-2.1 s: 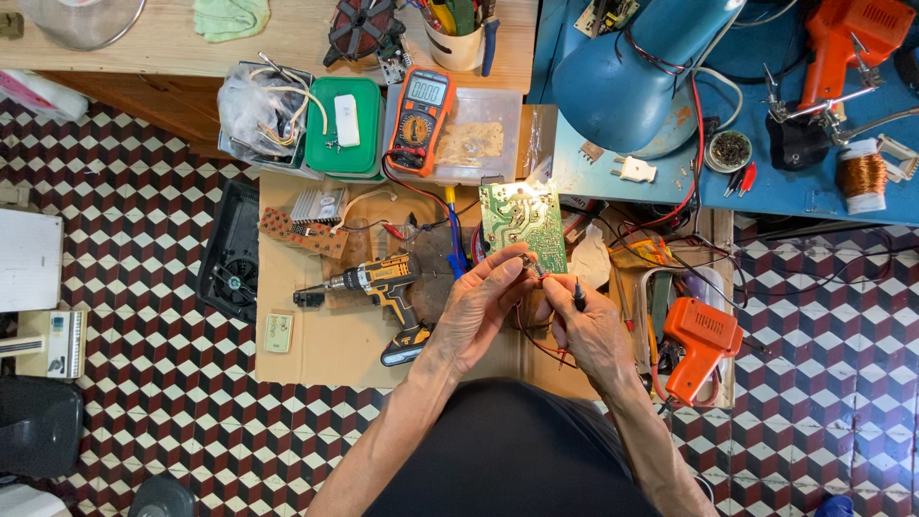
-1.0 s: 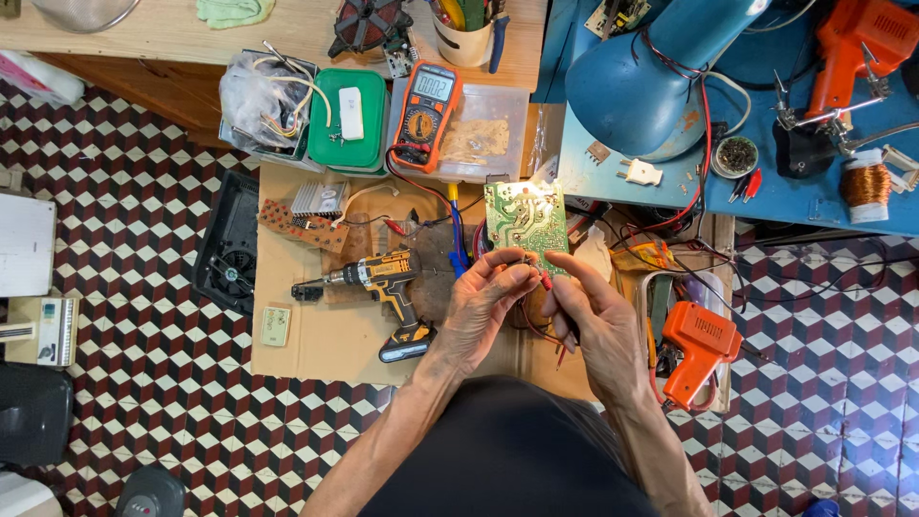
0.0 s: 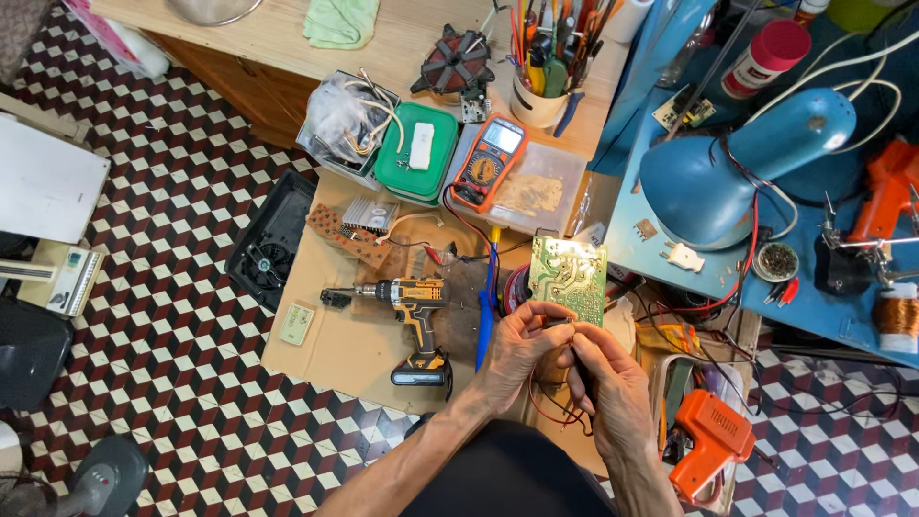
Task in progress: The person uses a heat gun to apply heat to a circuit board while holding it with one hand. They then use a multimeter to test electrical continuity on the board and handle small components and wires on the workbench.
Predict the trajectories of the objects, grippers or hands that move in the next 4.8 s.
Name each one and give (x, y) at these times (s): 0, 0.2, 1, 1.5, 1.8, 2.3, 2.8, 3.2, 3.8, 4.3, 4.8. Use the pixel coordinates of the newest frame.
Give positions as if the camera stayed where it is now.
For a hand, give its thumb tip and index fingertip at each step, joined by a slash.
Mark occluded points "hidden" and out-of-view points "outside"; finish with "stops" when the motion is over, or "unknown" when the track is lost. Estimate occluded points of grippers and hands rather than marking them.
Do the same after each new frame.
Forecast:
black multimeter probe: (583, 376) (578, 375) (569, 379) stops
left hand: (563, 328)/(567, 315) (557, 330)/(561, 317) (548, 331)/(554, 320) (549, 332)/(552, 323) (549, 331)/(552, 320) (547, 329)/(550, 320) stops
right hand: (582, 341)/(570, 326) (577, 342)/(565, 328) (567, 342)/(554, 330) (567, 342)/(551, 329) (567, 341)/(550, 328) (565, 340)/(549, 327) (564, 341)/(547, 329) stops

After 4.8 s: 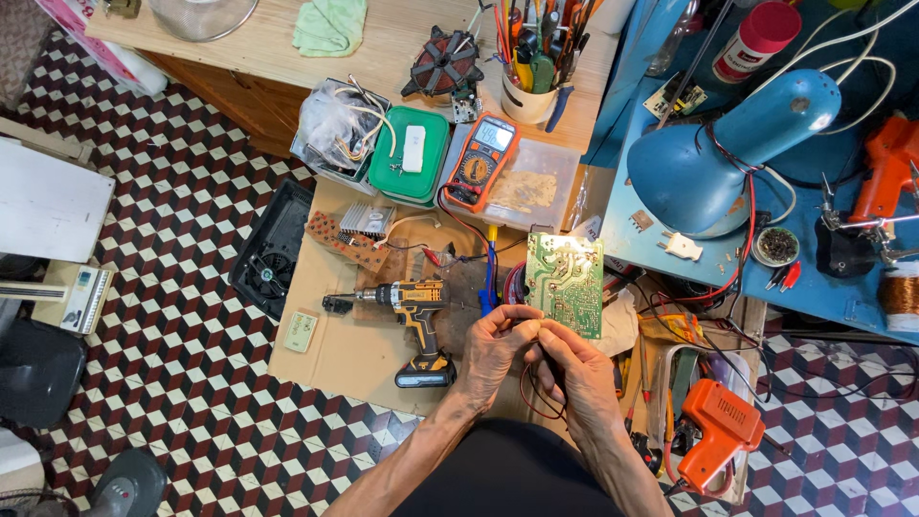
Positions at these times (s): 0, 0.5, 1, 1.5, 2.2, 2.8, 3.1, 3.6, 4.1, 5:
black multimeter probe: (556, 372) (556, 372) (546, 373) (482, 387) (451, 399) (436, 395) (438, 391) (446, 391) (459, 379) (468, 376)
left hand: (532, 327)/(535, 316) (531, 327)/(534, 316) (521, 331)/(525, 320) (477, 339)/(485, 331) (438, 355)/(450, 346) (422, 351)/(434, 344) (425, 345)/(437, 339) (438, 347)/(449, 340) (432, 316)/(438, 308) (466, 328)/(470, 314)
right hand: (549, 335)/(535, 323) (548, 335)/(535, 323) (541, 337)/(524, 326) (489, 353)/(480, 339) (459, 366)/(454, 353) (442, 362)/(435, 351) (443, 357)/(436, 346) (454, 360)/(449, 347) (471, 345)/(464, 333) (534, 321)/(607, 288)

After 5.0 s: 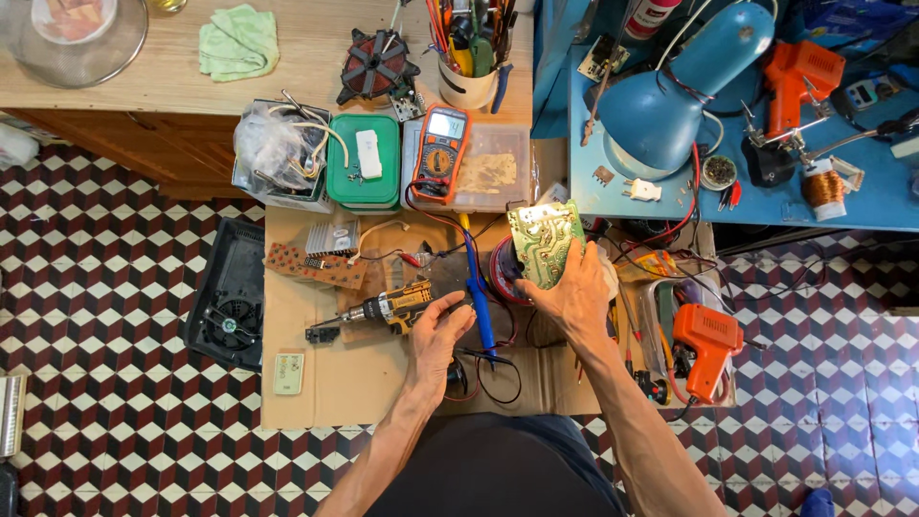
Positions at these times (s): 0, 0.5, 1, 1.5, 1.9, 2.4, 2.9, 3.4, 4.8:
green circuit board: (549, 247) (601, 236) (607, 247) (599, 246) (588, 248) (578, 253) (574, 257) (580, 251) (572, 242)
small gray box capacitor: hidden hidden (596, 224) (586, 229) (575, 230) (578, 235) (586, 240) (590, 237) hidden
left hand: (464, 308)/(462, 295) (550, 265)/(545, 255) (597, 235)/(588, 225) (584, 242)/(574, 226) (574, 243)/(566, 228) (577, 246)/(568, 228) (581, 251)/(578, 229) (585, 248)/(579, 224) (554, 257)/(550, 245)
right hand: (521, 285)/(578, 236) (652, 258)/(594, 247) (659, 246)/(594, 236) (641, 244)/(584, 236) (630, 250)/(580, 243) (619, 257)/(574, 255) (619, 263)/(574, 262) (610, 262)/(569, 261) (583, 297)/(630, 255)

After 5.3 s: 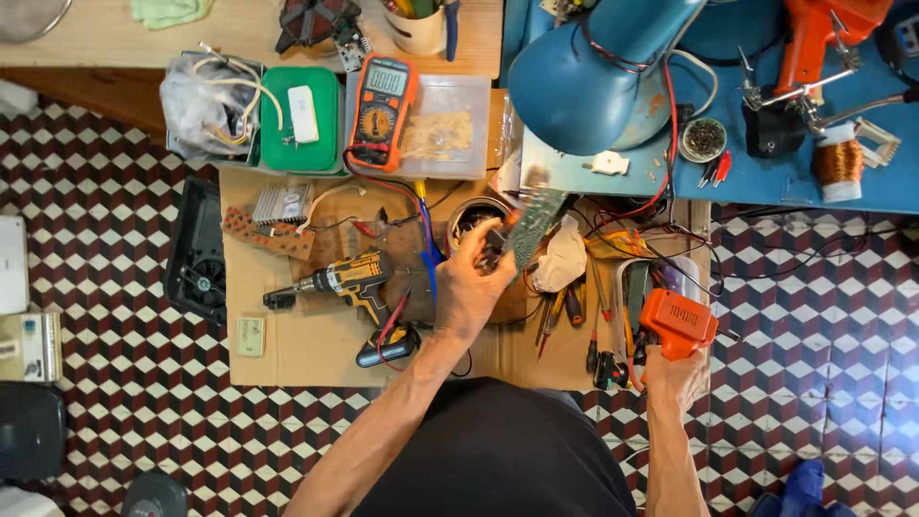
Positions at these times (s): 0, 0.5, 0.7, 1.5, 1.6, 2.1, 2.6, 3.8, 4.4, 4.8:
green circuit board: (528, 230) (549, 237) (556, 237) (494, 267) (492, 269) (494, 265) (494, 264) (495, 245) (499, 241) (500, 238)
orange soldering gun: (678, 326) (665, 320) (695, 324) (763, 232) (755, 222) (747, 216) (747, 216) (753, 222) (605, 315) (596, 314)
left hand: (507, 257)/(492, 221) (537, 267)/(512, 225) (533, 267)/(516, 227) (469, 281)/(463, 254) (467, 281)/(462, 253) (468, 275)/(468, 259) (466, 275)/(468, 260) (464, 260)/(471, 243) (470, 256)/(472, 235) (471, 257)/(471, 235)
right hand: (648, 344)/(684, 339) (647, 338)/(669, 329) (668, 343)/(684, 337) (701, 224)/(746, 199) (697, 216)/(744, 192) (694, 213)/(744, 192) (696, 214)/(746, 191) (689, 221)/(735, 195) (565, 342)/(563, 329) (541, 324)/(558, 299)

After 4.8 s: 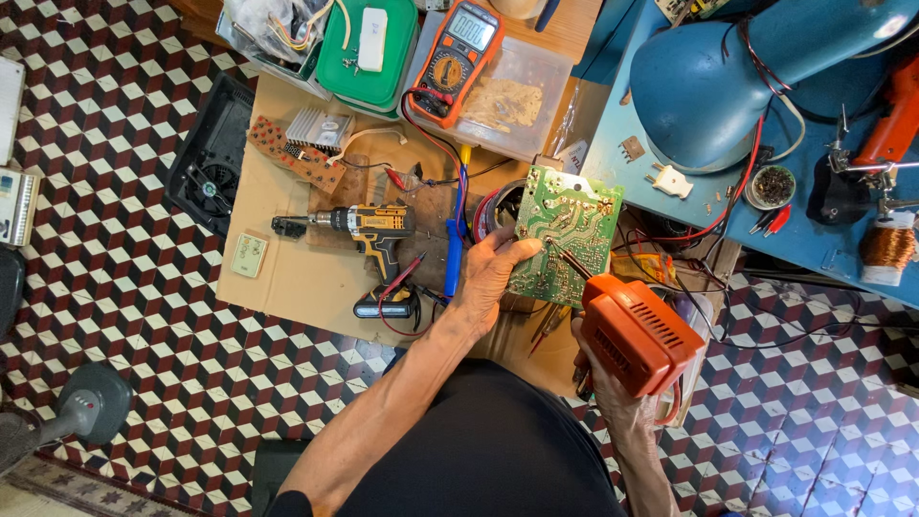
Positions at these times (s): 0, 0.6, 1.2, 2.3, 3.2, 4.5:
green circuit board: (564, 237) (562, 236) (563, 237) (564, 254) (565, 260) (560, 265)
right hand: (579, 332)/(601, 313) (587, 346)/(578, 325) (578, 332)/(590, 326) (573, 327)/(585, 313) (577, 325)/(596, 306) (585, 328)/(605, 308)

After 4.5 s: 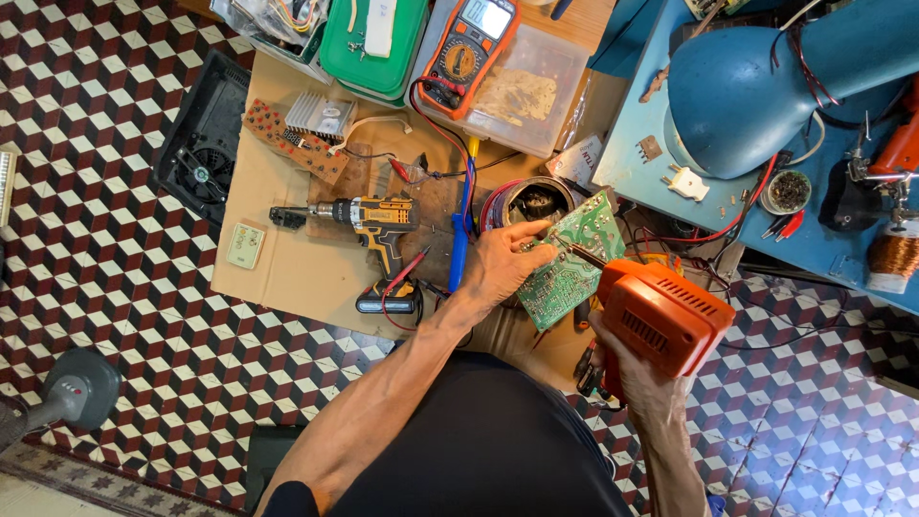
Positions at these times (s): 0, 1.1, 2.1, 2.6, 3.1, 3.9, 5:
green circuit board: (569, 258) (600, 234) (616, 244) (591, 248) (599, 253) (597, 256) (601, 238)
orange soldering gun: (661, 320) (692, 345) (700, 364) (713, 366) (685, 353) (681, 348) (685, 346)
small gray box capacitor: hidden hidden (590, 249) hidden hidden hidden (570, 229)
left hand: (552, 250)/(545, 222) (573, 254)/(577, 215) (589, 266)/(591, 226) (567, 241)/(562, 214) (569, 240)/(568, 217) (562, 240)/(570, 239) (575, 251)/(567, 214)
right hand: (597, 324)/(616, 303) (631, 354)/(634, 356) (635, 366)/(641, 364) (643, 355)/(656, 335) (616, 344)/(626, 331) (614, 345)/(618, 351) (620, 345)/(627, 336)

